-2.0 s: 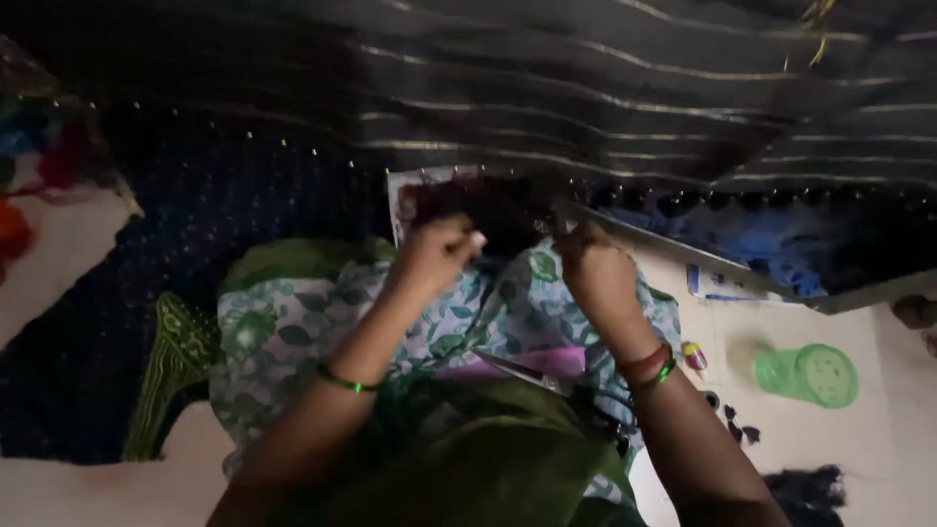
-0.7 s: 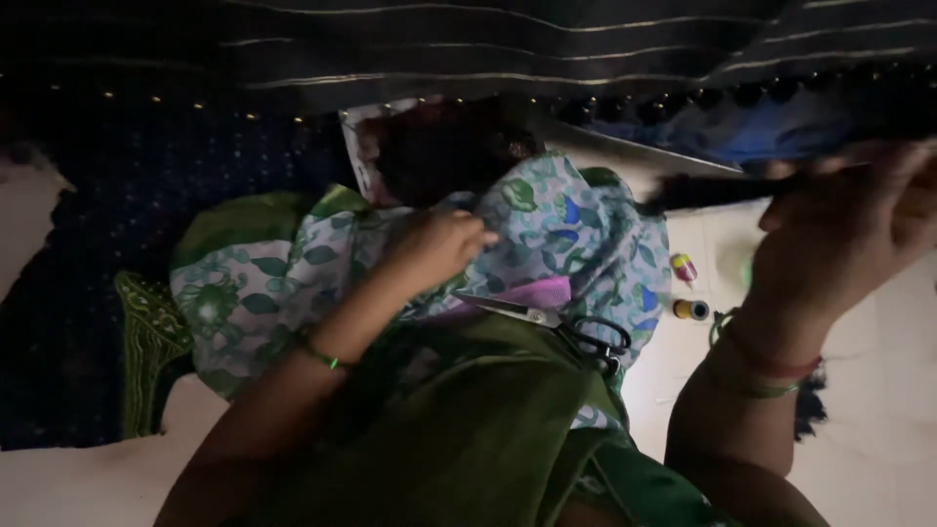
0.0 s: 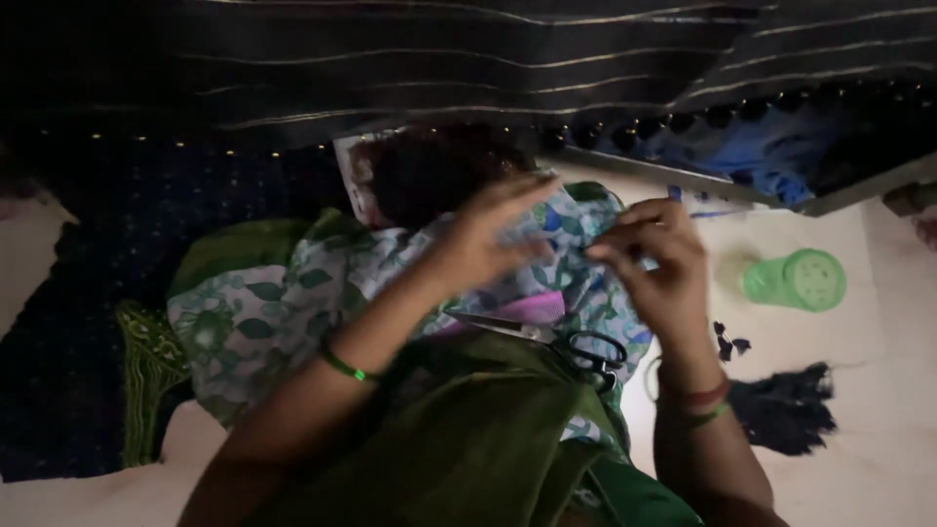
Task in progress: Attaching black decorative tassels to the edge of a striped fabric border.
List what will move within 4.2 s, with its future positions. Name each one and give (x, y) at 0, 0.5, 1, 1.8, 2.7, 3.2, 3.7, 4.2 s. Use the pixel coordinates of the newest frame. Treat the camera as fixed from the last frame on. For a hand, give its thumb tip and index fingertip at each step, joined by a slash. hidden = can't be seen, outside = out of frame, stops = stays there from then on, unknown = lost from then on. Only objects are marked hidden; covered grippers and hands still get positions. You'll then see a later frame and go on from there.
black tassel thread bundle: (583, 246) (572, 254) (584, 276) (578, 265) (552, 207) hidden hidden hidden
left hand: (547, 245)/(553, 181) (503, 279)/(493, 276) (517, 158)/(519, 147) (509, 176)/(517, 175) (529, 216)/(527, 204) (529, 213)/(527, 210) (531, 216)/(530, 213) (535, 221)/(535, 213)
right hand: (594, 250)/(602, 241) (708, 192)/(706, 193) (639, 224)/(645, 221) (603, 219)/(608, 213) (570, 201)/(552, 184) (571, 198)/(554, 187) (569, 198)/(554, 189) (555, 209)/(560, 195)

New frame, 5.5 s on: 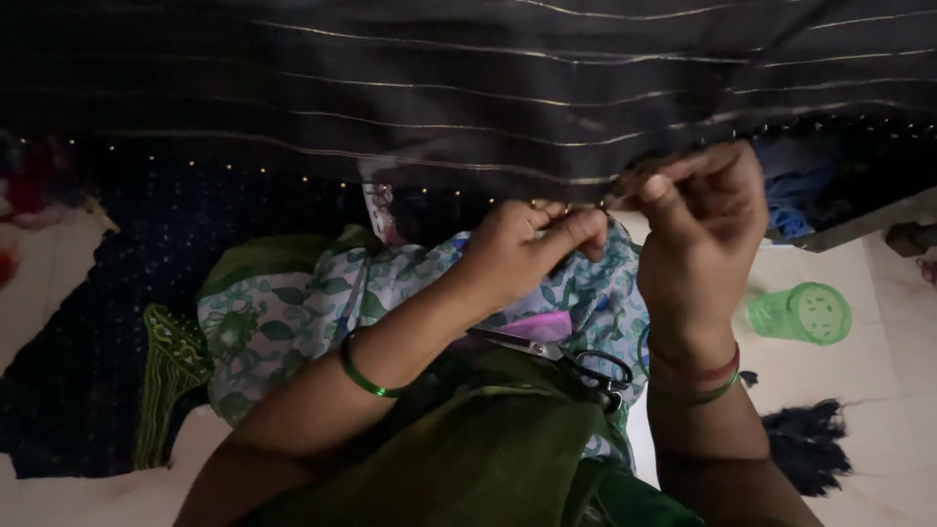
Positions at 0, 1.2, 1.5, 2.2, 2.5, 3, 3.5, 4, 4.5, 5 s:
black tassel thread bundle: (609, 202) (576, 229) (571, 233) (567, 239) (565, 252) (573, 234) (595, 218) (607, 220) (644, 285) (665, 325)
left hand: (595, 219)/(599, 244) (596, 194)/(614, 213) (593, 186)/(613, 204) (596, 200)/(607, 209) (603, 208)/(611, 219) (518, 275)/(523, 278) (592, 186)/(601, 208) (591, 241)/(547, 251) (608, 272)/(623, 248) (604, 264)/(612, 238)
right hand: (644, 179)/(672, 185) (651, 197)/(688, 192) (656, 187)/(672, 191) (668, 172)/(694, 172) (699, 156)/(722, 166) (709, 177)/(740, 182) (675, 198)/(700, 205) (691, 196)/(717, 199) (746, 369)/(763, 352) (788, 501)/(798, 442)

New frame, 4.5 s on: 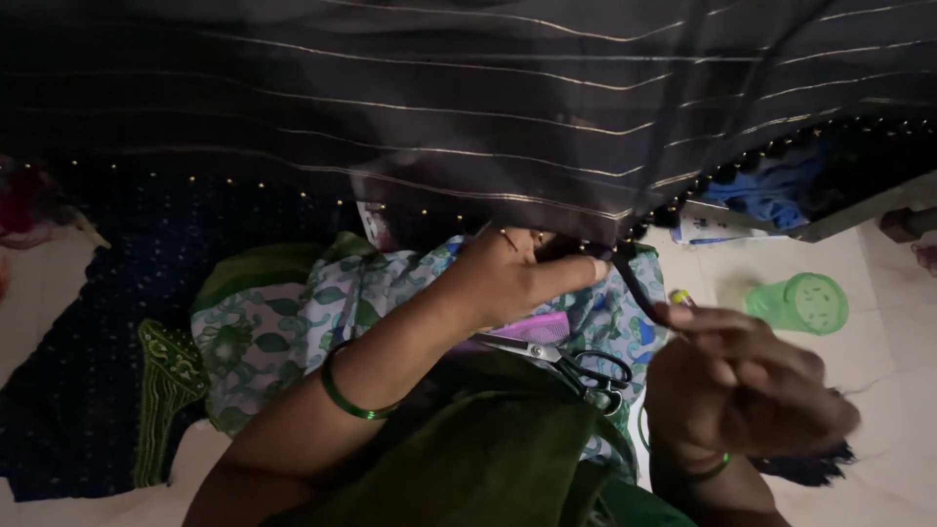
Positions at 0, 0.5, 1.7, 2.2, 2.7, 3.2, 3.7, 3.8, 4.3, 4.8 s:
black tassel thread bundle: (635, 284) (658, 324) (599, 267) (537, 226) (547, 240) (548, 212) (535, 246) (539, 250) (525, 230) (531, 221)
pink plastic comb: (526, 329) (526, 329) (526, 329) (526, 329) (526, 329) (526, 329) (526, 329) (526, 329) (494, 364) (539, 341)
left hand: (599, 272)/(613, 247) (594, 264)/(602, 237) (551, 231)/(558, 217) (533, 220)/(555, 233) (534, 209)/(536, 204) (549, 229)/(550, 219) (562, 195)/(573, 196) (561, 199)/(573, 210) (548, 194)/(560, 208) (556, 187)/(566, 199)
right hand: (740, 366)/(756, 349) (785, 498)/(794, 438) (757, 297)/(732, 286) (606, 244)/(592, 237) (577, 221)/(552, 235) (574, 202)/(574, 199) (569, 222)/(542, 233) (552, 231)/(530, 245) (523, 343)/(500, 319) (598, 306)/(587, 288)

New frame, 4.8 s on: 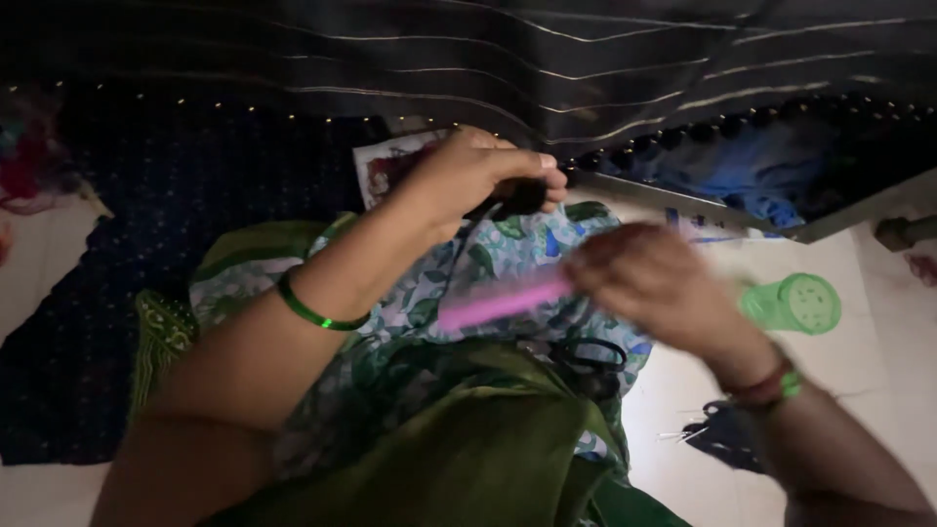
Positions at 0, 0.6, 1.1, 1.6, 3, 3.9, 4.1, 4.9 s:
black tassel thread bundle: (520, 198) (522, 199) (524, 212) (523, 218) (544, 198) (544, 215) (548, 208) (559, 221)
pink plastic comb: (512, 299) (560, 237) (566, 265) (567, 271) (462, 320) stops
thin gold thread strand: hidden hidden hidden hidden hidden hidden outside (558, 239)
left hand: (545, 162)/(555, 176) (548, 169)/(551, 181) (548, 172)/(550, 187) (548, 172)/(552, 187) (549, 202)/(551, 204) (556, 195)/(561, 191) (558, 196)/(557, 192) (564, 198)/(574, 199)
right hand: (585, 285)/(573, 266) (642, 241)/(626, 216) (641, 257)/(632, 237) (640, 265)/(628, 252) (569, 181)/(564, 170) (630, 172)/(629, 157) outside (566, 258)/(562, 245)

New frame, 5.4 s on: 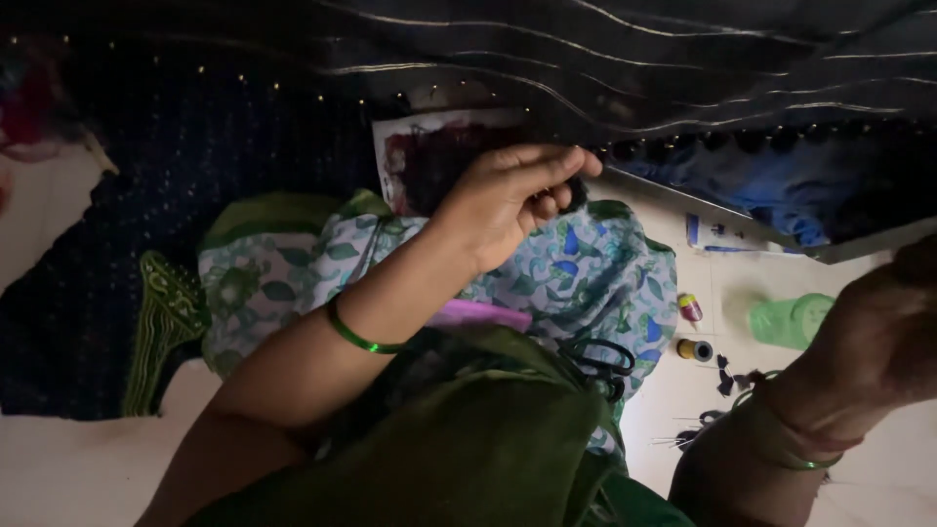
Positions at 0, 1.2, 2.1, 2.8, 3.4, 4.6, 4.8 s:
black tassel thread bundle: (572, 192) (578, 194) (559, 171) (568, 203) (531, 178) (535, 168) (569, 154)
thin gold thread strand: (615, 179) (572, 214) (574, 150) (593, 179) (584, 170) (574, 155) (575, 154)
left hand: (572, 155)/(588, 171) (589, 171)/(598, 178) (571, 169)/(579, 169) (584, 176)/(593, 166) (568, 176)/(567, 166) (569, 167)/(565, 156) (551, 168)/(562, 157)
right hand: outside (578, 248)/(598, 221) (571, 142)/(569, 121) (623, 170)/(622, 147) (603, 167)/(586, 160) (573, 129)/(562, 116) (576, 137)/(570, 123)

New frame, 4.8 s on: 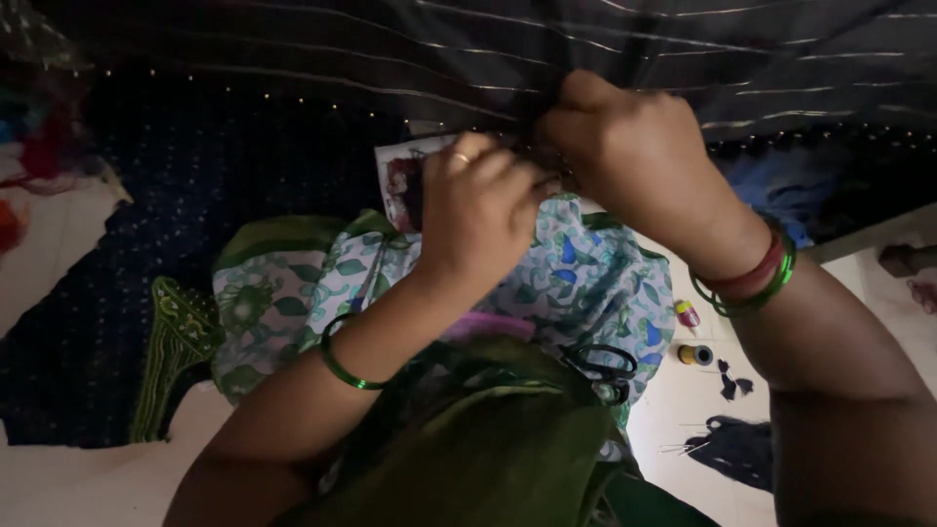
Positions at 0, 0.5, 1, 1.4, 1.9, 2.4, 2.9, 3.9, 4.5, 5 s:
black tassel thread bundle: (548, 176) (578, 188) (562, 221) (556, 216) (560, 225) (565, 213) (568, 184) hidden (573, 200) (571, 206)
thin gold thread strand: (553, 176) (578, 188) (565, 213) (562, 193) (580, 186) (577, 189) (573, 189) (575, 199) (577, 208) (577, 211)
left hand: (531, 189)/(541, 178) (571, 199)/(570, 186) (546, 174)/(544, 181) (549, 183)/(534, 179) (555, 154)/(566, 180) (562, 192)/(558, 182) (578, 212)/(576, 204) (566, 207)/(562, 196) (571, 215)/(566, 213) (574, 241)/(575, 226)
right hand: (553, 159)/(545, 147) (589, 189)/(598, 183) (586, 195)/(583, 193) (585, 197)/(583, 194) (587, 198)/(584, 198) (587, 200)/(586, 196) (583, 191)/(593, 187) (599, 205)/(591, 187) (600, 218)/(602, 198) (594, 207)/(601, 207)

